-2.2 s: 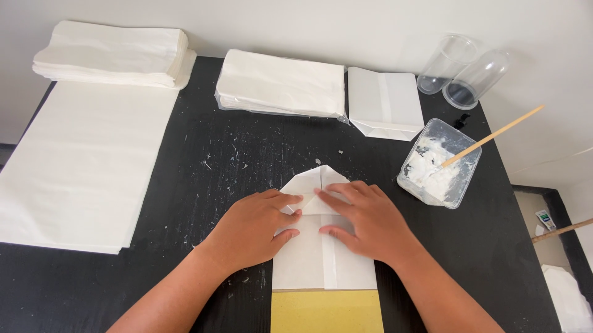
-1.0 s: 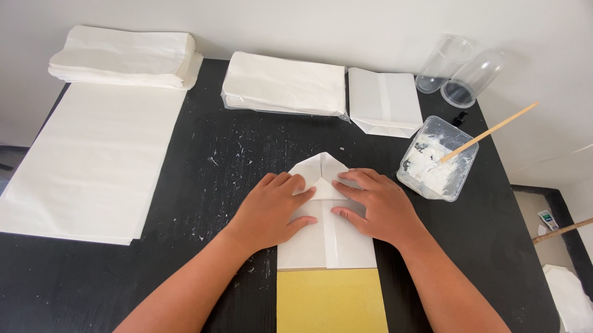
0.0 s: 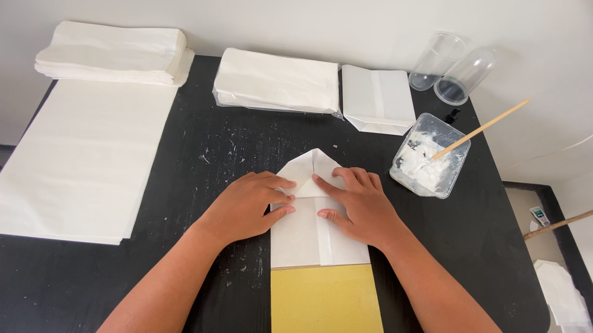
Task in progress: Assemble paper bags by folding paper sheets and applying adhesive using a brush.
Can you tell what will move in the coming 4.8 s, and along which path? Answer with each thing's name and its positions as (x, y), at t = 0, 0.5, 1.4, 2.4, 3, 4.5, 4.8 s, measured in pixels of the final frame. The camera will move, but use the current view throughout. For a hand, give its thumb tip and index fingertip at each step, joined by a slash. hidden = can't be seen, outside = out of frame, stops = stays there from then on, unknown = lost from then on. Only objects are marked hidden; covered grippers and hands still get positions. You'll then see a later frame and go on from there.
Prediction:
long wooden glue brush: (477, 131) (477, 131) (477, 131) (477, 131) (477, 131) (539, 118) (538, 120)
left hand: (291, 209)/(290, 206) (315, 219)/(313, 189) (329, 232)/(327, 197) (304, 212)/(291, 201) (300, 209)/(291, 199) (288, 201)/(286, 205) (292, 201)/(291, 183)
right hand: (319, 211)/(316, 183) (328, 210)/(327, 180) (331, 210)/(329, 178) (320, 207)/(320, 181) (502, 142)/(508, 138) (491, 143)/(505, 132) (491, 143)/(504, 132)

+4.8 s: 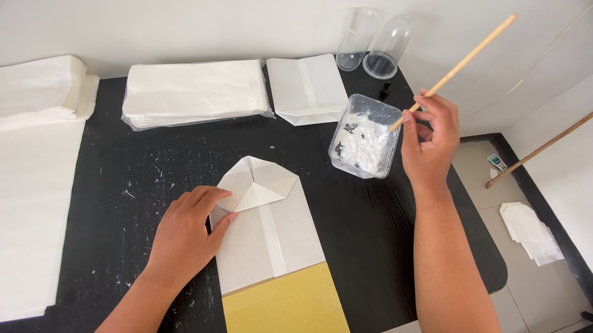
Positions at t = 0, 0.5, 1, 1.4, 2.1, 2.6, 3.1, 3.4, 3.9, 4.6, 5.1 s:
white paper bag with yellow card insert: (266, 232) (266, 232) (267, 231) (271, 248) (267, 248) (267, 251) (265, 248) (266, 250) (266, 247) stops
long wooden glue brush: (446, 80) (465, 77) (455, 79) (476, 96) (365, 132) (349, 147) (335, 150) (333, 153) (339, 152) (341, 152) (347, 150)
left hand: (230, 215)/(227, 196) (230, 216)/(227, 190) (230, 216)/(227, 189) (238, 231)/(238, 200) (287, 243)/(277, 196) (286, 240)/(273, 201) (287, 241)/(270, 193) (286, 241)/(271, 192) (279, 229)/(272, 195) (283, 239)/(277, 196) (287, 244)/(276, 193)
right hand: (411, 112)/(419, 99) (415, 109)/(425, 98) (413, 110)/(423, 98) (442, 103)/(475, 102) (317, 156)/(335, 141) (294, 171)/(308, 157) (283, 174)/(296, 160) (282, 172)/(294, 159) (286, 174)/(299, 161) (289, 176)/(300, 162) (295, 169)/(310, 156)

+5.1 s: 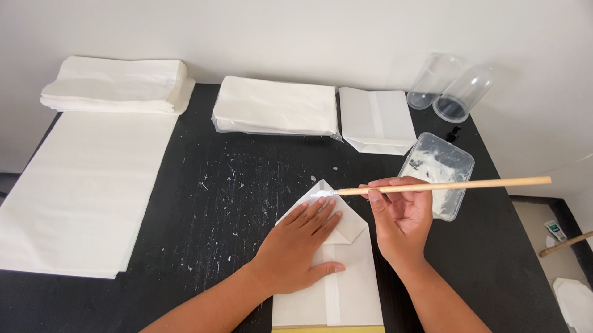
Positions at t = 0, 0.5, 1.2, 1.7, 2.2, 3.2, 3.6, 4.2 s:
long wooden glue brush: (432, 187) (454, 188) (414, 180) (401, 187) (394, 192) (393, 191) (398, 190) (421, 186)
left hand: (344, 267)/(340, 214) (347, 267)/(351, 221) stops
right hand: (372, 195)/(391, 185) (389, 188)/(412, 180) (355, 191)/(374, 180) (343, 199)/(358, 187) (337, 202)/(349, 191) (340, 202)/(352, 191) (344, 199)/(355, 189) (359, 190)/(375, 181)

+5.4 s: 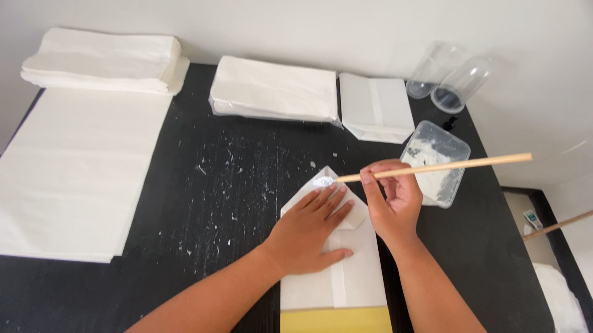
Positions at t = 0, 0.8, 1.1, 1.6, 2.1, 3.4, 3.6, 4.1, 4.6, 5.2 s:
long wooden glue brush: (423, 169) (431, 168) (430, 165) (433, 168) (436, 169) (427, 178) (443, 178) (442, 180) (438, 181) (431, 190)
right hand: (365, 175)/(373, 172) (376, 166)/(379, 169) (373, 167)/(376, 171) (375, 165)/(378, 167) (377, 166)/(382, 168) (375, 171)/(382, 163) (389, 165)/(396, 161) (390, 165)/(397, 162) (384, 171)/(391, 166) (370, 182)/(380, 174)

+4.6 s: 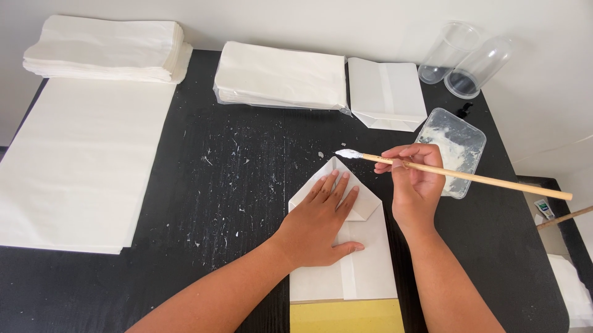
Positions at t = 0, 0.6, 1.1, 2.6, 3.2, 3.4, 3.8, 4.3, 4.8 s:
white paper bag with yellow card insert: (339, 239) (340, 240) (340, 239) (340, 240) (324, 237) (321, 241) stops
long wooden glue brush: (454, 173) (446, 182) (449, 183) (456, 183) (467, 163) (452, 155) (445, 149) (452, 152) (453, 159)
left hand: (365, 249)/(357, 191) (366, 248)/(359, 193) (366, 248)/(360, 194) (364, 249)/(360, 195) (351, 251)/(352, 194) (347, 254)/(354, 204) (353, 260)/(359, 206) (357, 246)/(354, 197) (357, 246)/(353, 198)
right hand: (396, 162)/(404, 157) (382, 174)/(392, 165) (384, 173)/(393, 168) (391, 173)/(395, 164) (410, 157)/(422, 147) (407, 149)/(424, 139) (398, 151)/(423, 139) (396, 156)/(420, 141) (391, 162)/(413, 143)

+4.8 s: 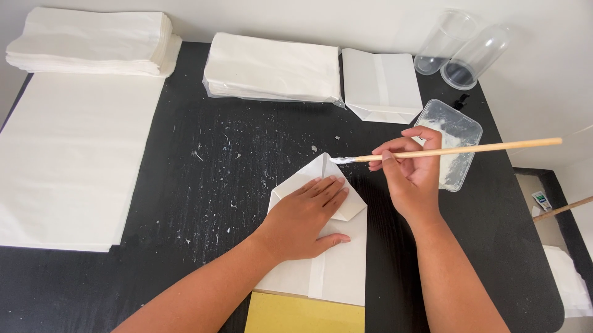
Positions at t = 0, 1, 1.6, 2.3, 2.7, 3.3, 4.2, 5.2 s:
long wooden glue brush: (447, 151) (447, 155) (450, 163) (454, 161) (455, 163) (455, 164) (433, 156) (452, 156)
left hand: (350, 240)/(347, 192) (349, 239)/(346, 193) (348, 240)/(346, 195) (349, 239)/(345, 194) (349, 239)/(347, 194) (348, 239)/(346, 195) (346, 230)/(343, 191) (345, 229)/(341, 192)
right hand: (385, 155)/(406, 135) (384, 163)/(398, 139) (386, 163)/(400, 147) (386, 168)/(398, 147) (386, 169)/(398, 147) (390, 169)/(402, 147) (380, 156)/(393, 141) (389, 162)/(401, 143)

